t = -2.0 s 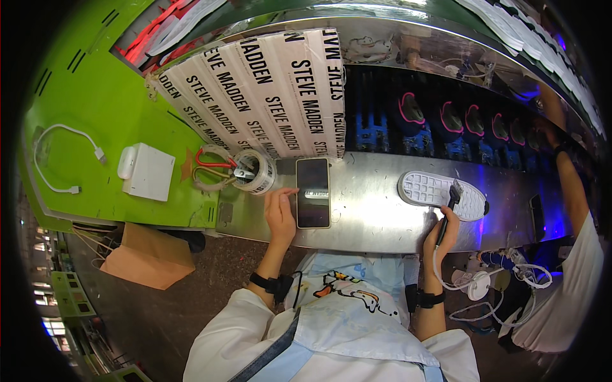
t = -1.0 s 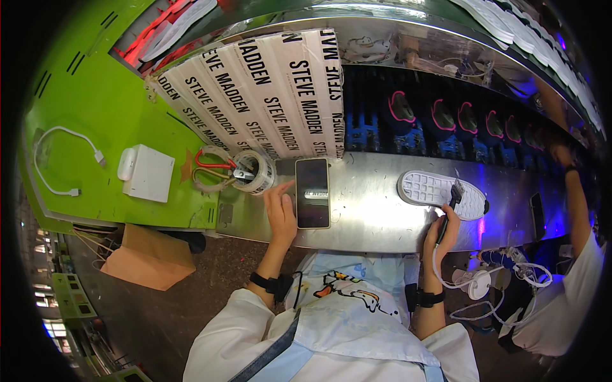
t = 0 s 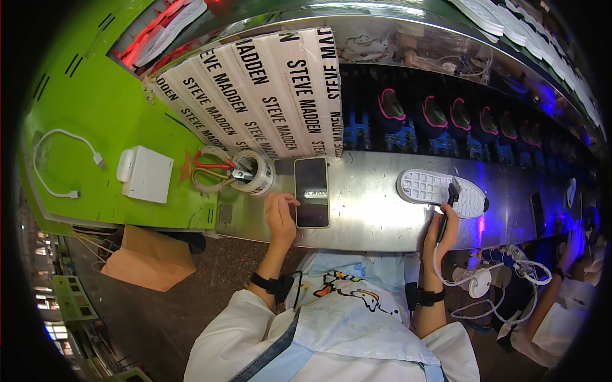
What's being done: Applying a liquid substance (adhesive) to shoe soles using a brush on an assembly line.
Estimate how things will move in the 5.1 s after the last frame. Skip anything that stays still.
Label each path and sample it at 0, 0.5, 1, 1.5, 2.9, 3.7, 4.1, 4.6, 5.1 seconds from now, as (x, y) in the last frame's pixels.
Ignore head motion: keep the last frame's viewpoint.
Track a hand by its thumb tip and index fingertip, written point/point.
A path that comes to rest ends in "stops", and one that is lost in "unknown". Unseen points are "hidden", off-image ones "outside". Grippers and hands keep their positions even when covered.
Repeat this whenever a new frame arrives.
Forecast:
left hand: (285, 199)/(295, 201) (289, 196)/(297, 188) (284, 198)/(293, 194) (286, 195)/(292, 187) (287, 196)/(294, 187) (288, 196)/(297, 189) (291, 197)/(298, 188) (287, 196)/(293, 187) (287, 196)/(293, 189)

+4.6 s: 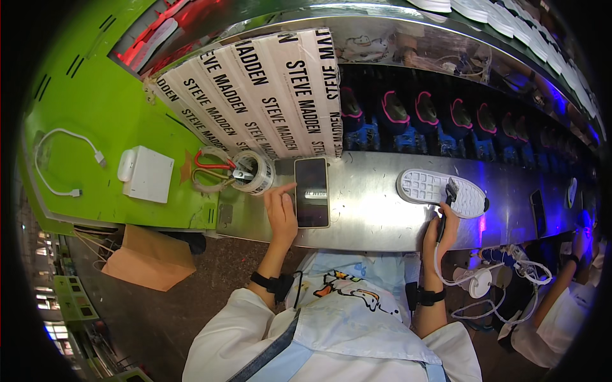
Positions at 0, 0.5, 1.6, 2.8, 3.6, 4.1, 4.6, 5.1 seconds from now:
black glue brush with hose: (445, 213) (446, 214) hidden (460, 224) stops
left hand: (286, 195)/(292, 187) (286, 196)/(293, 188) (295, 197)/(300, 186) (299, 201)/(302, 187) (305, 204)/(307, 188) (310, 205)/(307, 188) (306, 196)/(300, 181) (308, 200)/(307, 185)

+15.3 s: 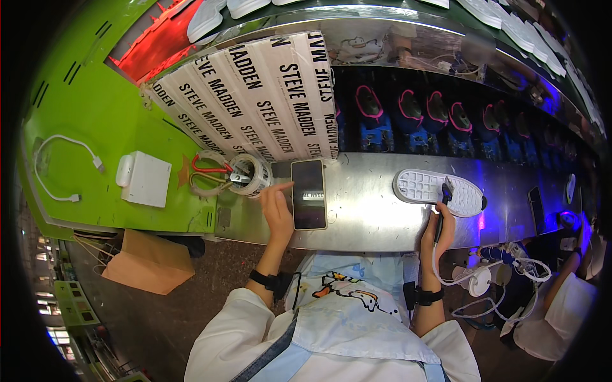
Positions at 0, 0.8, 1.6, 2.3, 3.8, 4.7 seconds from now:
black glue brush with hose: (442, 212) (434, 209) (387, 237) (356, 245) (377, 236) (468, 207)
white shoe sole: (206, 21) (207, 8) (353, 173) (369, 175) (374, 174) (220, 20)
left hand: (278, 192)/(289, 185) (217, 21)/(207, 25) (319, 176)/(331, 176) (346, 170)/(375, 177) (350, 163)/(388, 169) (247, 48)/(274, 34)
right hand: (437, 214)/(440, 205) (429, 213)/(430, 203) (381, 238)/(380, 218) (353, 254)/(342, 240) (371, 233)/(364, 234) (488, 220)/(473, 213)

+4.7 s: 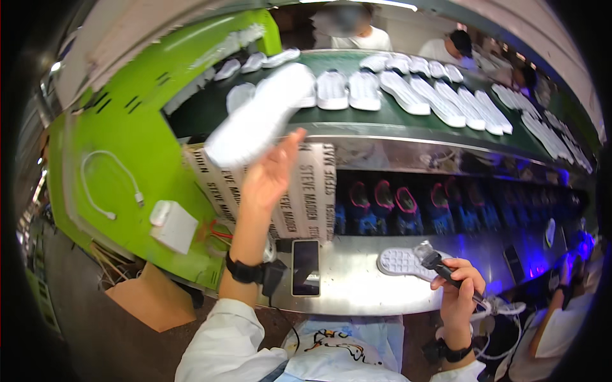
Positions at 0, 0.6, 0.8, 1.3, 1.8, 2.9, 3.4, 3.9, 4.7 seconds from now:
black glue brush with hose: (447, 274) (410, 291) (383, 269) (365, 306) (408, 290) (379, 310) (432, 290) (414, 273) (394, 277)
white shoe sole: (260, 115) (196, 104) (196, 104) (196, 104) (196, 104) (196, 104) (196, 104) hidden hidden
white shoe sole: (240, 95) (296, 208) (353, 268) (375, 260) (382, 275) (389, 280) (375, 274) (190, 100) (190, 100)
white shoe sole: (267, 100) (267, 100) (267, 100) (267, 100) (267, 100) (267, 100) (267, 100) (229, 104) (374, 266)
left hand: (277, 144)/(299, 135) (271, 220)/(296, 198) (329, 269)/(355, 265) (356, 254)/(376, 257) (353, 256)/(384, 267) (386, 263)/(397, 276) (379, 262)/(384, 272) (225, 99)/(210, 100) (347, 265)/(373, 268)
right hand: (464, 281)/(452, 278) (400, 299)/(402, 285) (372, 273)/(373, 257) (362, 311)/(353, 300) (404, 298)/(401, 285) (374, 312)/(370, 311) (427, 289)/(421, 290) (420, 277)/(414, 272) (376, 286)/(375, 275)

